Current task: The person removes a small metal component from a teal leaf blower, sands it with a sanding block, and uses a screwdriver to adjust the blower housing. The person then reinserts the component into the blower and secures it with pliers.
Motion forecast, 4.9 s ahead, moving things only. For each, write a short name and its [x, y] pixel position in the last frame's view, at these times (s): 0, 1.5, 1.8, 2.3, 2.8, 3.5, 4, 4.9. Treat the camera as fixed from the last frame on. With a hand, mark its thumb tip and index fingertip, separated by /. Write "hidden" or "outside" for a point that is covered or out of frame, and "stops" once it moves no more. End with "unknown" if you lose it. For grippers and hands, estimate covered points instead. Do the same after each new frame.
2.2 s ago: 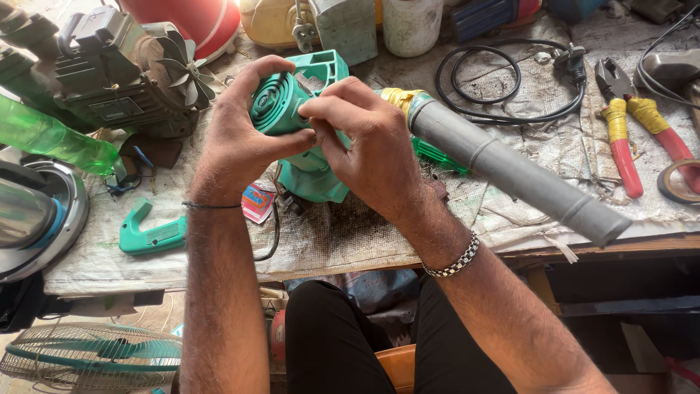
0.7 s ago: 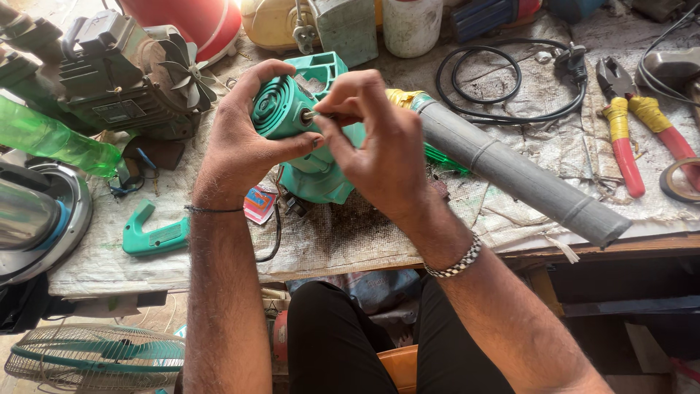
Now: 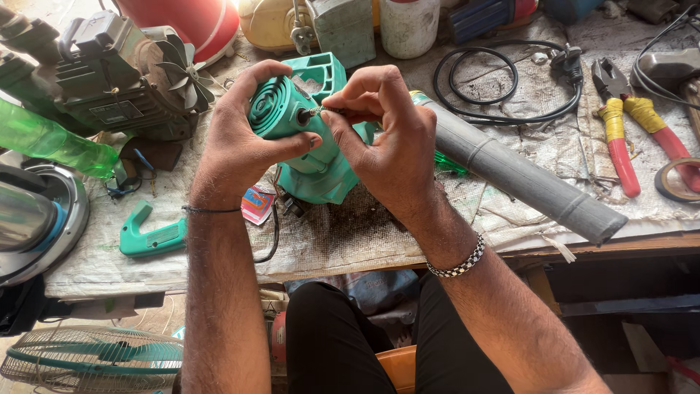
teal leaf blower with grey nozzle: [315, 139] [341, 114] [342, 115] [333, 129] [325, 132] [319, 134] [314, 135] [331, 138]
small carbon brush with metal spring: [312, 113] [336, 125] hidden hidden hidden hidden hidden hidden
orange-handled screwdriver: hidden [503, 142] [503, 142] [503, 142] [489, 153] [373, 117] [328, 114] [366, 133]
left hand: [316, 146]/[291, 72] [320, 148]/[307, 78] [319, 150]/[308, 80] [314, 147]/[304, 77] [306, 150]/[297, 78] [309, 151]/[302, 76] [313, 148]/[300, 74] [354, 149]/[338, 78]
right hand: [326, 111]/[346, 91] [337, 141]/[342, 131] [342, 177]/[341, 161] [458, 182]/[453, 159] [474, 165]/[492, 150] [354, 135]/[356, 113] [354, 128]/[350, 116] [376, 144]/[377, 126]

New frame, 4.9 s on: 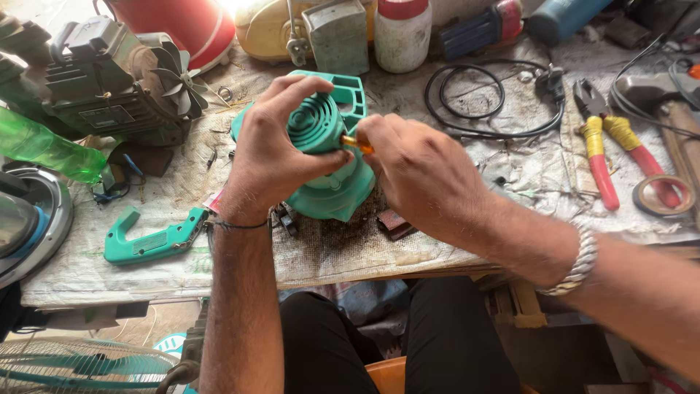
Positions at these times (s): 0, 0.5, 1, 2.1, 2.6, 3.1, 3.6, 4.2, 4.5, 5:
left hand: [348, 159]/[334, 90] [349, 161]/[302, 59] [352, 166]/[297, 60] stops
right hand: [370, 155]/[371, 138] [356, 160]/[361, 144] [367, 164]/[365, 145] [363, 164]/[356, 143] [357, 163]/[353, 141] [363, 161]/[354, 138] stops

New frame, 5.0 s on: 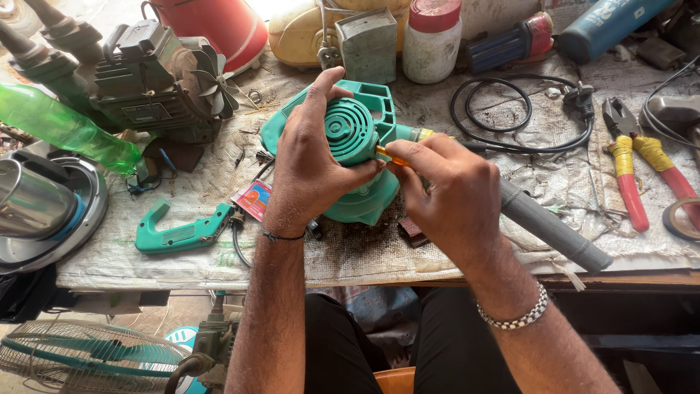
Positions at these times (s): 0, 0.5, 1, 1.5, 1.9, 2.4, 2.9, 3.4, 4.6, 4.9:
orange-handled screwdriver: [398, 158] [417, 161] [419, 150] [420, 151] [404, 152] [500, 147] [553, 155] [524, 160] [403, 146] [401, 146]
left hand: [380, 169]/[340, 70] [380, 168]/[340, 71] [379, 171]/[341, 71] [380, 168]/[340, 71] [380, 162]/[338, 69] [380, 160]/[344, 83] [379, 141]/[351, 92] [382, 156]/[349, 92] [377, 156]/[348, 97] [374, 158]/[347, 96]
right hand: [396, 163]/[390, 145] [391, 162]/[391, 144] [392, 157]/[390, 139] [392, 157]/[389, 140] [395, 158]/[388, 140] [474, 149]/[475, 134] [539, 166]/[541, 147] [503, 168]/[494, 142] [377, 148]/[381, 138] [375, 148]/[383, 139]

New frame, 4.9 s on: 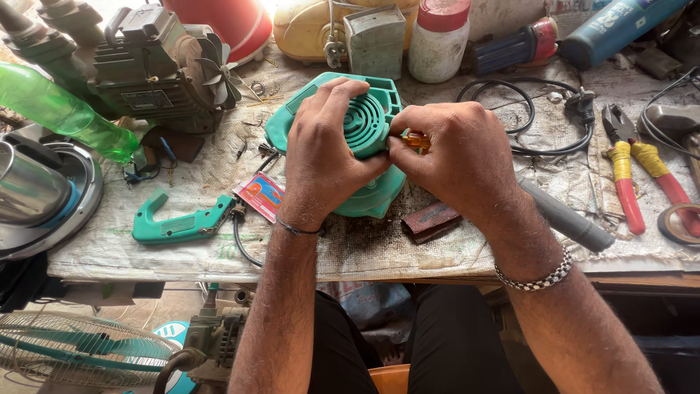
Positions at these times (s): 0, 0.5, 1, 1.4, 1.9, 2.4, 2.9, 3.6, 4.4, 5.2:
small carbon brush with metal spring: hidden hidden hidden hidden hidden [450, 177] [444, 168] [450, 173] [435, 180] [443, 171]
orange-handled screwdriver: [416, 140] [461, 162] [489, 168] [487, 170] [485, 175] [473, 177] [457, 172] [461, 176] hidden hidden
left hand: [386, 152]/[364, 88] [392, 155]/[365, 87] [441, 208]/[448, 199] [447, 198]/[449, 196] [455, 202]/[459, 188] [450, 177]/[456, 165] [441, 179]/[434, 151] [444, 185]/[439, 158] [433, 183]/[433, 163] [437, 183]/[443, 164]
right hand: [390, 141]/[397, 133] [456, 163]/[457, 157] [493, 168]/[496, 159] [493, 174]/[495, 166] [492, 181]/[495, 172] [481, 181]/[483, 170] [462, 178]/[462, 169] [468, 183]/[464, 174] [515, 168]/[516, 151] [614, 190]/[643, 185]

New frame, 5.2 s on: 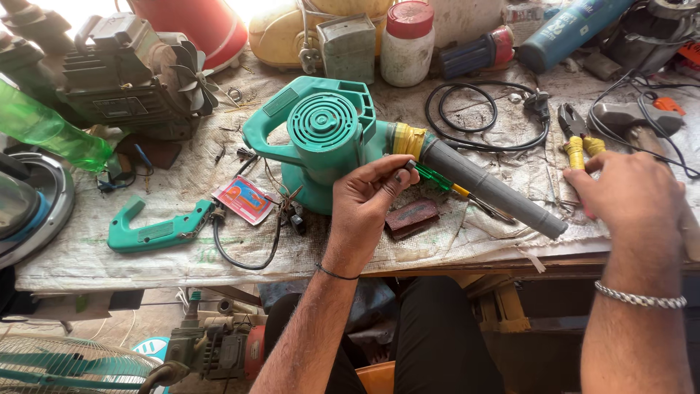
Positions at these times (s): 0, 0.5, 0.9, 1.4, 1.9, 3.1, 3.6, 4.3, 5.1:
small carbon brush with metal spring: [411, 165] [410, 166] [403, 160] [398, 151] [400, 159] [404, 168] [416, 177] [402, 170] [414, 181]
red and yellow handled pliers: [584, 151] [581, 103] [655, 116] [448, 181] [438, 194] [440, 203] [444, 197] [548, 149] [543, 156]
left hand: [407, 177]/[411, 159] [406, 177]/[410, 162] [395, 166]/[404, 154] [388, 158]/[394, 147] [394, 157]/[396, 150] [394, 166]/[398, 163] [407, 178]/[412, 171] [387, 175]/[399, 162] [402, 202]/[393, 160]
right hand: [567, 180]/[592, 174] [591, 113]/[582, 122] [622, 140]/[621, 102] [454, 233]/[452, 220] [443, 245]/[435, 226] [445, 257]/[439, 235] [445, 249]/[441, 231] [540, 193]/[563, 166] [420, 197]/[413, 165]

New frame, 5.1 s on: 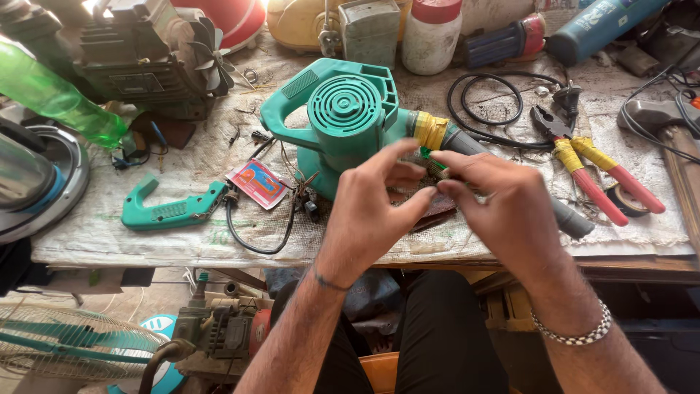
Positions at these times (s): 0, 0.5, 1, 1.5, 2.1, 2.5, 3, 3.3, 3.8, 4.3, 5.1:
small carbon brush with metal spring: [440, 172] [432, 193] [424, 207] [417, 211] hidden hidden hidden hidden hidden [435, 192] hidden
reddish-brown sanding block: [431, 211] [419, 209] [415, 211] [413, 216] [411, 215] [404, 217] [404, 216] [404, 215] [404, 216] [419, 205] [414, 209]
left hand: [427, 193]/[419, 148] [415, 221]/[410, 187] [416, 221]/[407, 197] [419, 225]/[410, 208] [419, 226]/[406, 201] [416, 228]/[402, 197] [418, 226]/[396, 188] [419, 225]/[396, 188] [420, 224]/[395, 186] [424, 229]/[397, 191] [423, 230]/[397, 195]
right hand: [445, 188]/[440, 154] [433, 205]/[432, 192] [436, 208]/[422, 200] [424, 215]/[417, 203] [425, 209]/[420, 201] [420, 216]/[407, 209] [414, 208]/[412, 208] [415, 211]/[418, 209] [424, 216]/[411, 209] [448, 186]/[437, 179] [428, 201]/[422, 191]

